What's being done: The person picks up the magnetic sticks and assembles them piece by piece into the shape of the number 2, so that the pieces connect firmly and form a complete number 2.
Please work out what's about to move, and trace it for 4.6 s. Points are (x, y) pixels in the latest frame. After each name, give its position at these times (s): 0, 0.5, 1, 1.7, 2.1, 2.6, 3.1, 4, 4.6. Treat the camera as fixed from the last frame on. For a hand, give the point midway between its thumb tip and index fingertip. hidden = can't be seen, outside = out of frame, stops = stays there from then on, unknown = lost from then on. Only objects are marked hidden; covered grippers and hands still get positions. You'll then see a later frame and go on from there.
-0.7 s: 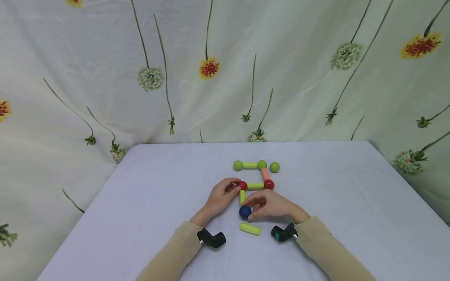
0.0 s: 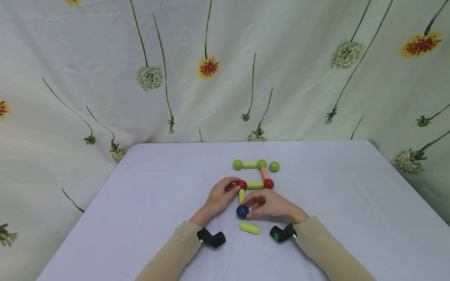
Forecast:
yellow-green magnetic stick: (250, 228) (250, 228) (250, 228) (250, 228) (250, 228) (250, 229) (253, 226) (258, 221) (260, 219)
left hand: (231, 183) (229, 184) (228, 188) (228, 201) (232, 203) (233, 208) stops
right hand: (236, 210) (240, 206) (243, 212) (246, 225) (245, 227) (245, 228) (247, 225) (253, 220) (253, 219)

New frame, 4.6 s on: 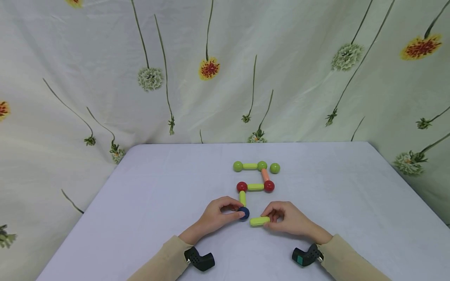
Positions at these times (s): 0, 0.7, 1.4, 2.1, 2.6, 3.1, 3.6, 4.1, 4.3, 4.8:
yellow-green magnetic stick: (260, 221) (261, 216) (260, 212) stops
right hand: (254, 220) (255, 217) (254, 213) (254, 211) (254, 211) (264, 192) (272, 181) (271, 174) (271, 171) (268, 168)

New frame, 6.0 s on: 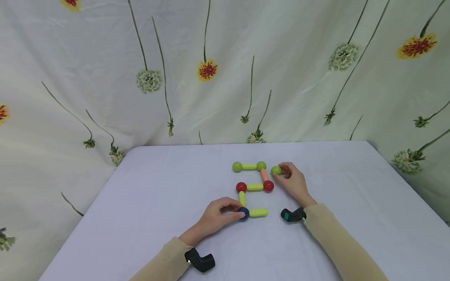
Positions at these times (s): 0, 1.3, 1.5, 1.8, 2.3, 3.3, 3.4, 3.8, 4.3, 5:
green magnetic ball: (276, 171) (279, 187) (279, 191) (278, 195) (277, 199) (275, 204) (275, 205) (274, 208) stops
right hand: (267, 170) (269, 186) (269, 191) (269, 196) (268, 198) (265, 203) (265, 204) (264, 207) stops

